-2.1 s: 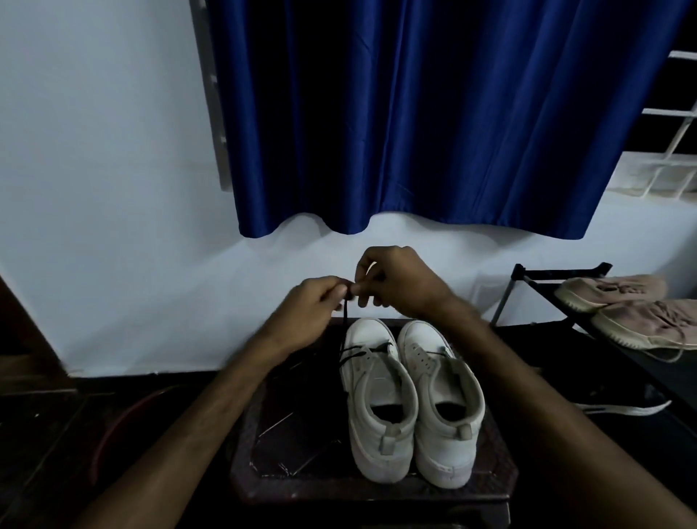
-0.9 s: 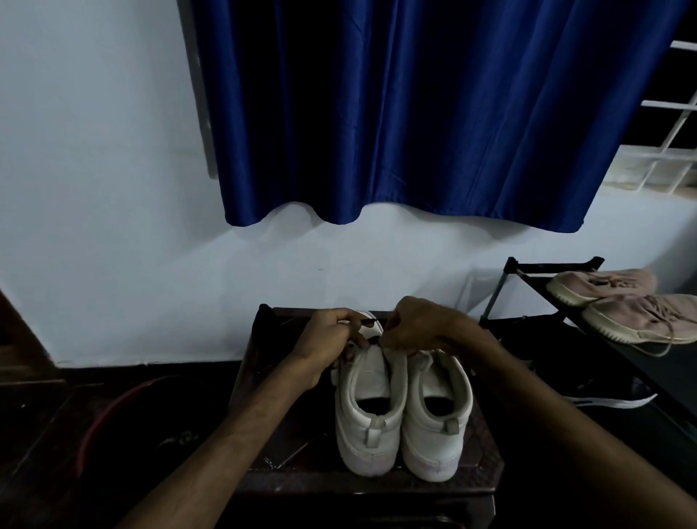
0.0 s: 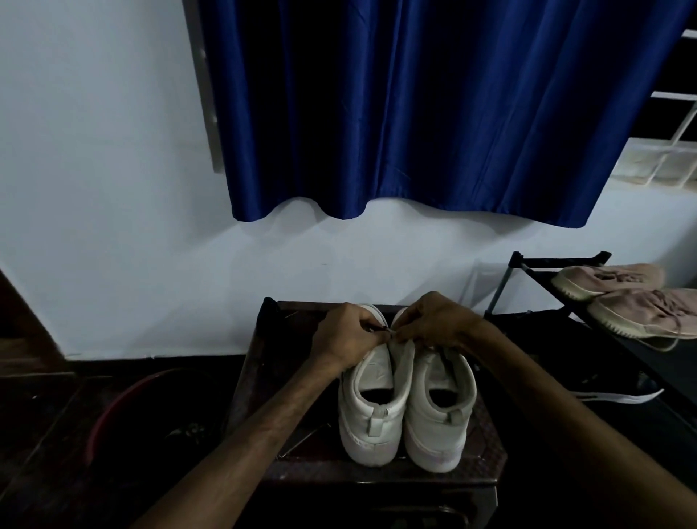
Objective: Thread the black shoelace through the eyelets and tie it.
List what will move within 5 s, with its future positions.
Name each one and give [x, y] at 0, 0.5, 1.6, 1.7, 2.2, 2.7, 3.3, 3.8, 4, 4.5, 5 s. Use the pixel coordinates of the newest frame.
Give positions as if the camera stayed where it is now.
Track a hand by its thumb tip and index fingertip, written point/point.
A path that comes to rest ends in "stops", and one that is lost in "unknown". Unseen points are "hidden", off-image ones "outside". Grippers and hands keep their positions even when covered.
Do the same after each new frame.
black shoelace: [386, 330] [386, 330] [390, 330] [390, 332] [387, 336] [385, 335] [399, 338] [429, 290] [404, 336] [406, 325] [405, 289]
left hand: [394, 335]/[386, 329] [389, 331]/[384, 327] [390, 332]/[387, 332] [392, 332]/[389, 331] [377, 341]/[376, 338] [392, 348]/[386, 346] [388, 351]/[385, 347] [386, 350]/[383, 343] [388, 352]/[384, 346] [387, 352]/[383, 343] [338, 322]/[334, 316]
right hand: [398, 338]/[396, 336] [396, 336]/[397, 336] [396, 327]/[396, 331] [399, 331]/[398, 337] [404, 318]/[406, 318] [387, 341]/[383, 324] [402, 327]/[400, 308] [485, 226]/[481, 230] [414, 301]/[411, 273] [435, 297]/[439, 311] [440, 200]/[426, 168]

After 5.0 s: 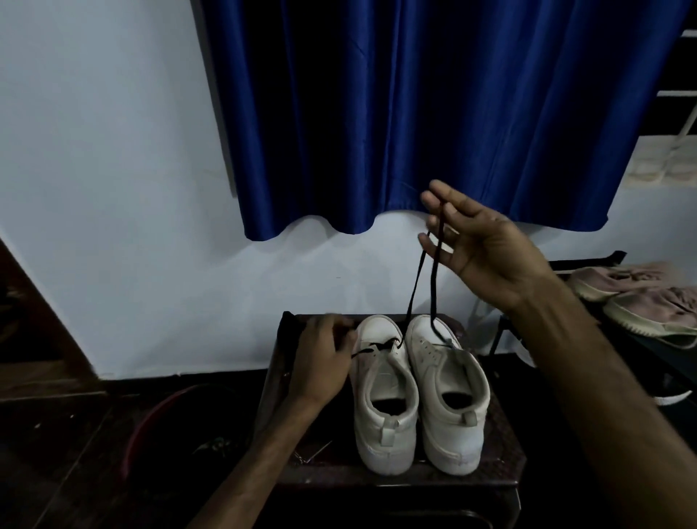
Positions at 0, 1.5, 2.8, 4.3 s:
black shoelace: [414, 297] [409, 343] [368, 345] [359, 347]
left hand: [353, 331]/[349, 326] [401, 348]/[375, 357] [357, 352]/[362, 355] [348, 347]/[353, 348]
right hand: [441, 213]/[427, 184] [413, 295]/[410, 308] [374, 344]/[368, 340] [357, 335]/[381, 348]

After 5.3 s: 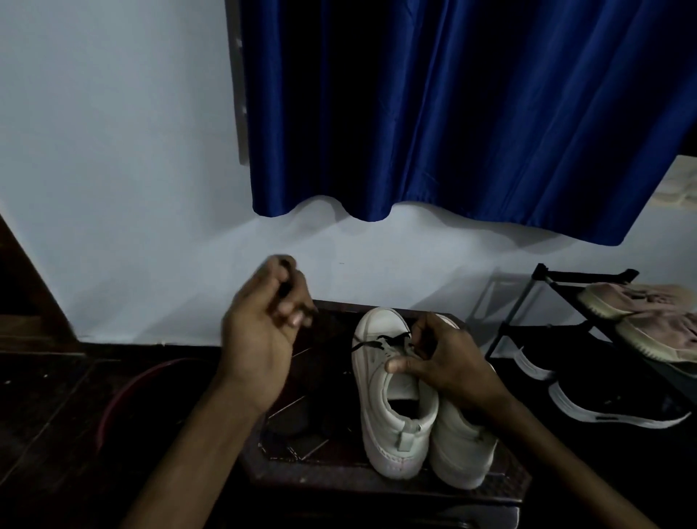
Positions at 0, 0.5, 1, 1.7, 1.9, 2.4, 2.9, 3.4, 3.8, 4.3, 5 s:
white sneaker: [393, 394] [397, 393] [396, 395] [394, 394] [394, 394] [394, 394] [401, 396] [401, 395] [402, 395] [369, 391] [371, 392]
black shoelace: [376, 344] [385, 343] [375, 343] [372, 305] [363, 298] [368, 341] [399, 338] [411, 337] [417, 341] [399, 339] [411, 353]
left hand: [286, 265]/[291, 283] [375, 352]/[369, 369] [372, 418]/[363, 419] [363, 407]/[347, 403] [335, 318]/[338, 325] [303, 200]/[322, 197] [400, 317]/[405, 327] [416, 325]/[415, 322] [421, 337]/[404, 343] [396, 335]/[391, 340] [393, 345]/[391, 350]
right hand: [384, 369]/[416, 344] [387, 366]/[416, 343] [371, 325]/[382, 320] [322, 155]/[320, 182] [324, 155]/[321, 181] [349, 288]/[357, 305] [425, 344]/[423, 351] [437, 347]/[428, 351] [435, 348]/[427, 356] [407, 349]/[406, 355] [460, 365]/[457, 363]

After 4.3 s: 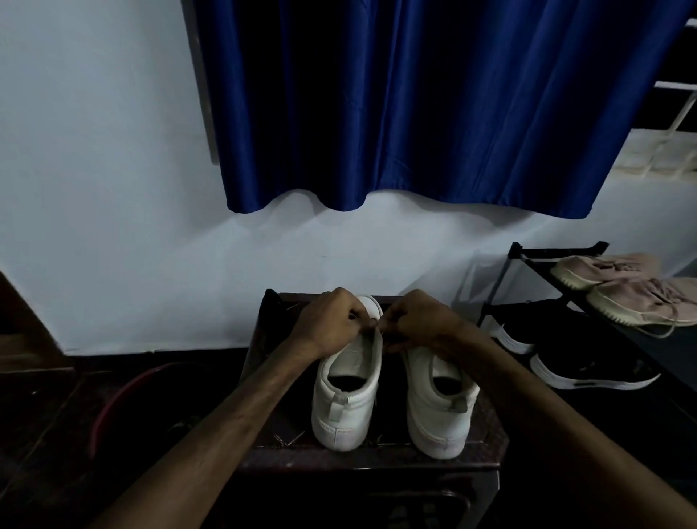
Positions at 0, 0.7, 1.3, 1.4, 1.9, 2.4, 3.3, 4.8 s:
white sneaker: [348, 374] [350, 375] [350, 375] [350, 375] [350, 374] [350, 374] [357, 362] [358, 361]
black shoelace: [376, 323] [387, 336] [398, 314] [389, 329] [389, 321] [361, 324] [358, 315] [361, 312]
left hand: [373, 320]/[369, 325] [370, 329]/[369, 335] [369, 331]/[370, 337] [368, 331]/[367, 338] [370, 330]/[362, 319] [344, 326]/[340, 334] [320, 315]/[323, 323] [358, 279]/[362, 288]
right hand: [385, 333]/[382, 337] [434, 342]/[431, 341] [461, 273]/[466, 278] [444, 301]/[442, 288] [463, 285]/[463, 294] [397, 309]/[396, 278] [387, 319]/[388, 319] [417, 269]/[410, 259]

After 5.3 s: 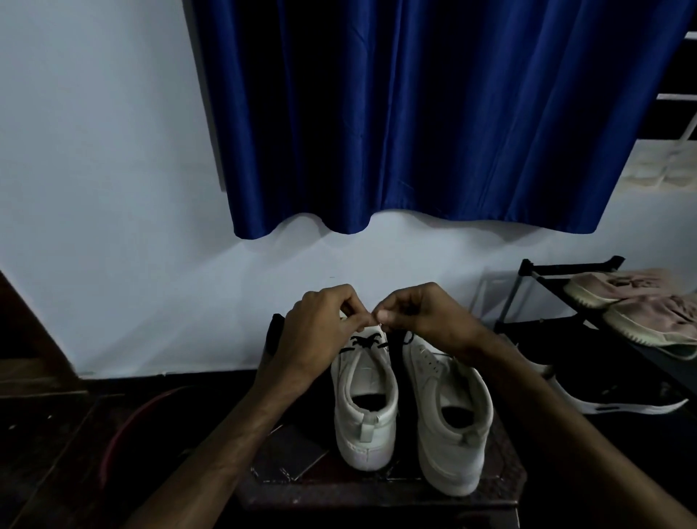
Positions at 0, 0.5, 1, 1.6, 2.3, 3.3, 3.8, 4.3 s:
black shoelace: [366, 340] [362, 340] [359, 340] [348, 347] [360, 358] [343, 368] [337, 375] [357, 346]
left hand: [378, 317]/[363, 315] [344, 347]/[350, 348] [339, 350]/[347, 348] [350, 345]/[359, 349] [351, 389]/[346, 388] [324, 433]/[286, 463] [335, 444]/[332, 422] [291, 314]/[292, 297]
right hand: [377, 316]/[375, 320] [365, 332]/[368, 338] [355, 346]/[359, 346] [353, 336]/[375, 354] [368, 379]/[389, 339] [326, 352]/[327, 337] [289, 341]/[298, 329] [351, 292]/[329, 289]

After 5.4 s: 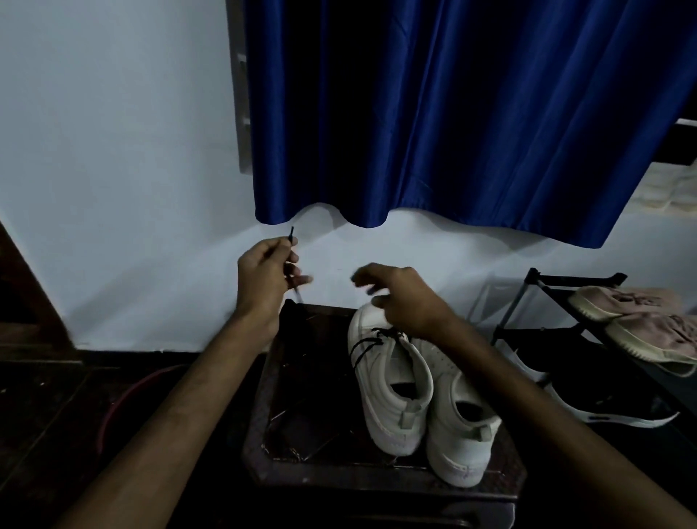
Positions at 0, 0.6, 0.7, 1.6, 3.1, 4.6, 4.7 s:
white sneaker: [389, 378] [396, 380] [397, 380] [400, 382] [371, 381] stops
black shoelace: [377, 337] [399, 332] [399, 330] [406, 334] [386, 336] stops
left hand: [286, 245]/[300, 243] [397, 333]/[398, 328] [400, 334]/[392, 327] [414, 332]/[395, 318] [386, 343]/[377, 331] [381, 339]/[376, 328] [368, 326]/[368, 331]
right hand: [378, 303]/[355, 284] [416, 335]/[412, 338] [418, 337]/[415, 341] [416, 339]/[413, 348] [389, 350]/[403, 333] [429, 344]/[431, 330] [402, 333]/[408, 325]

